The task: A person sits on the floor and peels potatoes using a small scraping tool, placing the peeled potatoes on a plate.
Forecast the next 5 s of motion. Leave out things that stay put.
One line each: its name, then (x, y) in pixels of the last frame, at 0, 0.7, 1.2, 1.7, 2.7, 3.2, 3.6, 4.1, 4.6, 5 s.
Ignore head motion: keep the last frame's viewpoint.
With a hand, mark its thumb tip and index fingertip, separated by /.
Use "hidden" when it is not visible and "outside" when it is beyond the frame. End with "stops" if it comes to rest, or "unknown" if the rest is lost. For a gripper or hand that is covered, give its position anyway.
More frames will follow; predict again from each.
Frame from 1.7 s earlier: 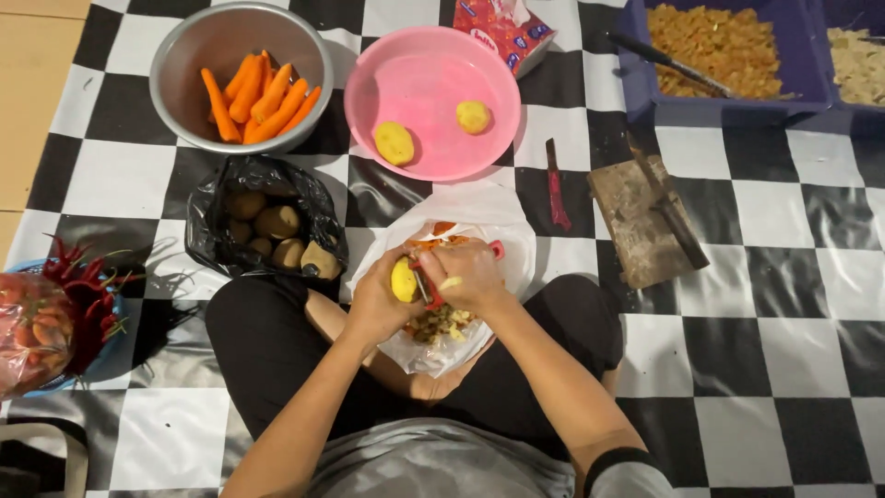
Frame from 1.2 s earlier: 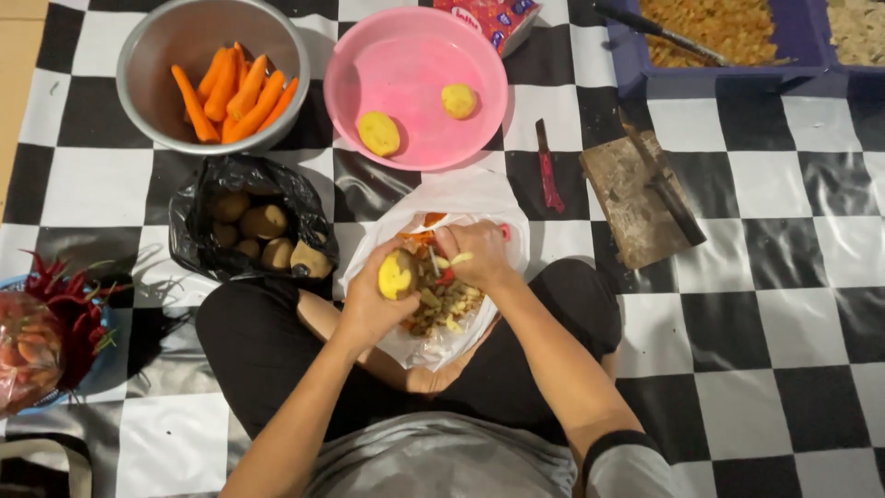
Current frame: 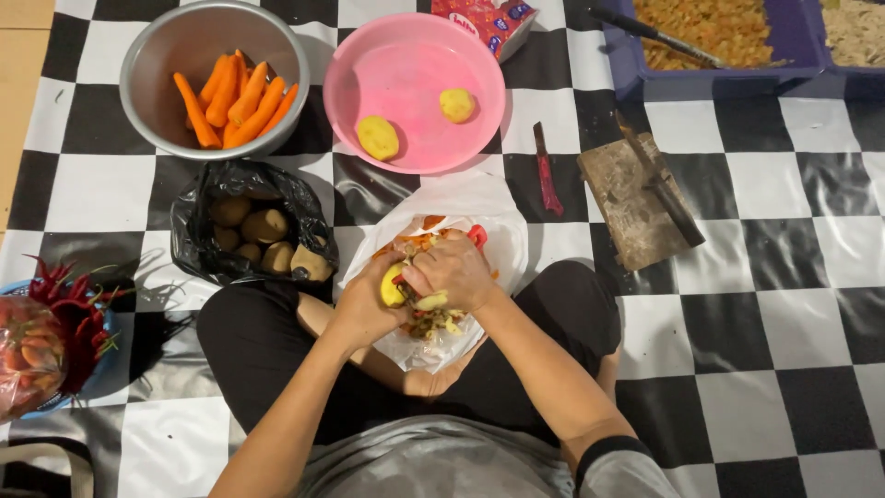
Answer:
red vegetable peeler: (412, 288) (409, 286) (426, 283) (437, 274) (425, 280) (428, 276) (444, 255) (432, 266) (420, 286) (426, 289)
left hand: (411, 312)/(405, 254) (410, 307)/(403, 246) (408, 314)/(401, 248) (403, 324)/(401, 252) (402, 314)/(394, 251) (422, 308)/(398, 252) (417, 300)/(395, 237) (425, 309)/(399, 243) (414, 312)/(400, 256) (410, 307)/(395, 252)
right hand: (400, 263)/(425, 272) (397, 256)/(412, 256) (411, 247)/(429, 260) (426, 241)/(445, 256) (418, 243)/(437, 256) (418, 243)/(442, 258) (440, 223)/(454, 243) (422, 233)/(431, 258) (404, 251)/(425, 262) (411, 256)/(435, 266)

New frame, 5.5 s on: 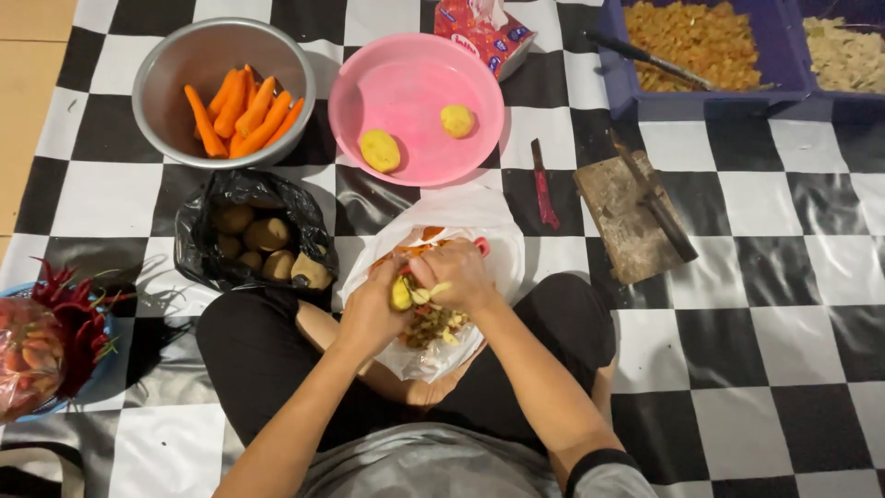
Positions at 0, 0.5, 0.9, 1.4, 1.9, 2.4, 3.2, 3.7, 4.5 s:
red vegetable peeler: (422, 292) (432, 289) (439, 279) (435, 292) (425, 289) (450, 261) (423, 278) (436, 284) (428, 281)
right hand: (416, 262)/(436, 272) (420, 251)/(442, 268) (431, 244)/(448, 259) (423, 253)/(445, 268) (405, 256)/(431, 267) (440, 241)/(456, 256) (418, 251)/(438, 267) (424, 246)/(445, 265) (419, 254)/(441, 267)

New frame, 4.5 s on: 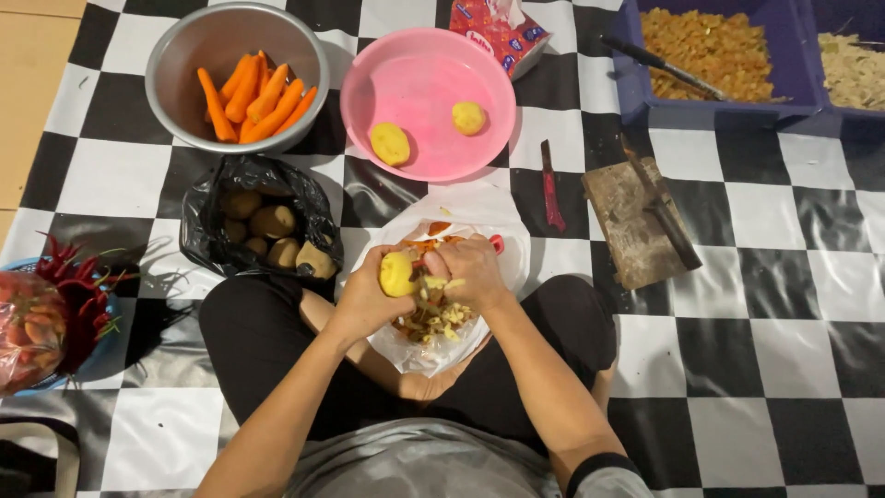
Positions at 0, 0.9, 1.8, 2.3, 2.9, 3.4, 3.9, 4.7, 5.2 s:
red vegetable peeler: (431, 279) (446, 278) (431, 285) (446, 281) (456, 279) (448, 277) (449, 276) (457, 274) (449, 267)
left hand: (422, 307)/(399, 252) (420, 303)/(408, 242) (416, 301)/(403, 254) (417, 300)/(399, 256) (405, 312)/(397, 254) (402, 299)/(401, 253) (403, 299)/(395, 253) (367, 255)/(388, 256) (404, 285)/(403, 238)
right hand: (424, 252)/(445, 266) (438, 240)/(453, 256) (419, 246)/(442, 263) (435, 243)/(447, 260) (445, 244)/(463, 261) (443, 249)/(460, 262) (444, 245)/(462, 256) (448, 245)/(462, 263) (443, 236)/(464, 255)

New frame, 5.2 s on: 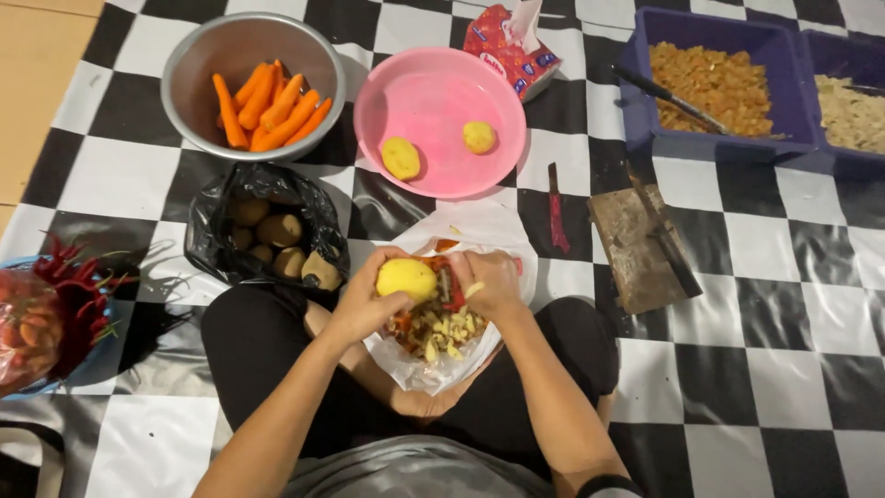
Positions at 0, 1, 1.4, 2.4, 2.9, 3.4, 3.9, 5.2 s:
yellow oval potato: (405, 279) (440, 119) (418, 101) stops
red vegetable peeler: (454, 288) (462, 272) (510, 308) (467, 282) (858, 254) (639, 265) (471, 273) (468, 277)
brown-skinned potato: (279, 230) (279, 230) (279, 230) (279, 230) (279, 230) (279, 230) hidden (376, 272)
left hand: (410, 304)/(410, 257) (453, 170)/(449, 126) (469, 302)/(473, 285) (434, 312)/(433, 274) outside/(3, 135) outside (309, 236)/(304, 218) (352, 243)/(375, 237)
right hand: (450, 257)/(469, 276) (441, 274)/(452, 271) (471, 287)/(462, 296) (479, 300)/(476, 262) (849, 226)/(834, 260) unknown

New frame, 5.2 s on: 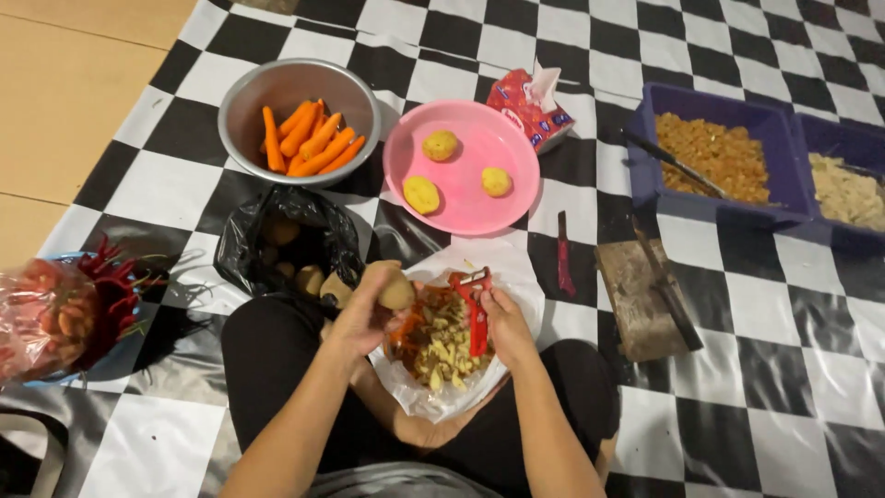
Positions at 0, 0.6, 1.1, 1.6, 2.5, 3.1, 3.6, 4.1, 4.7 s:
red vegetable peeler: (474, 307) (484, 309) (450, 335) (451, 332) (470, 319) (481, 339) (477, 332) (492, 326) (466, 330)
brown-skinned potato: (394, 290) (422, 306) (430, 337) (429, 335) (434, 350) (433, 328) (433, 324) (434, 319) (423, 330)
left hand: (377, 262)/(396, 261) (453, 327)/(434, 300) (435, 358)/(419, 330) (429, 358)/(417, 326) (433, 370)/(420, 339) (440, 342)/(428, 315) (463, 321)/(465, 316) (454, 321)/(448, 323) (425, 350)/(415, 321)
right hand: (483, 291)/(478, 288) (497, 286)/(483, 314) (453, 310)/(462, 321) (456, 307)/(464, 321) (473, 299)/(476, 311) (471, 300)/(472, 324) (476, 296)/(469, 310) (496, 292)/(488, 313) (473, 300)/(471, 320)

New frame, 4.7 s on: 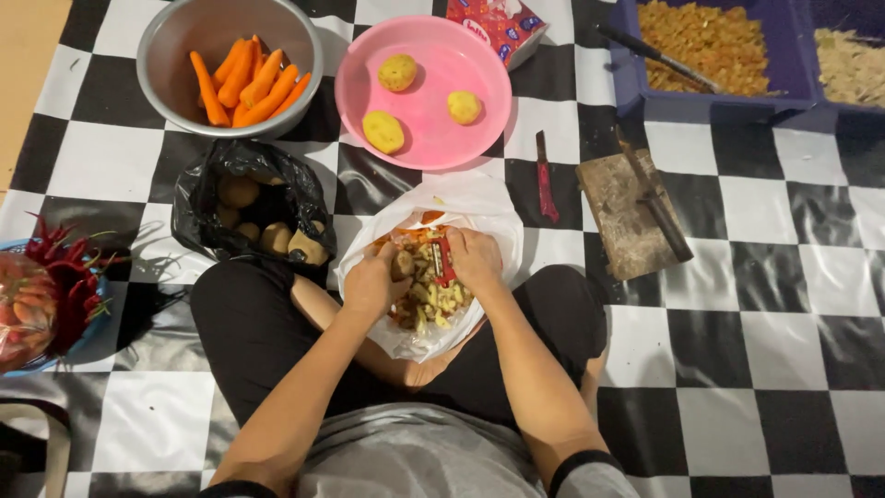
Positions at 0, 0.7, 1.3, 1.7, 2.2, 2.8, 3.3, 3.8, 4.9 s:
red vegetable peeler: (445, 259) (426, 270) (433, 257) (441, 253) (455, 237) (427, 269) (441, 245) (450, 263) (425, 250)
brown-skinned potato: (401, 264) (411, 275) (416, 274) (409, 260) (413, 269) (407, 272) (405, 262) (416, 252) (405, 264)
left hand: (406, 283)/(393, 256) (412, 295)/(398, 262) (415, 295)/(402, 258) (412, 282)/(411, 241) (420, 290)/(423, 240) (417, 290)/(413, 247) (423, 279)/(404, 237) (422, 271)/(399, 223) (412, 282)/(401, 246)
right hand: (448, 226)/(450, 247) (425, 239)/(439, 250) (436, 235)/(447, 249) (445, 231)/(455, 247) (461, 233)/(472, 234) (428, 237)/(435, 252) (448, 221)/(459, 239) (438, 218)/(433, 237) (433, 229)/(437, 246)

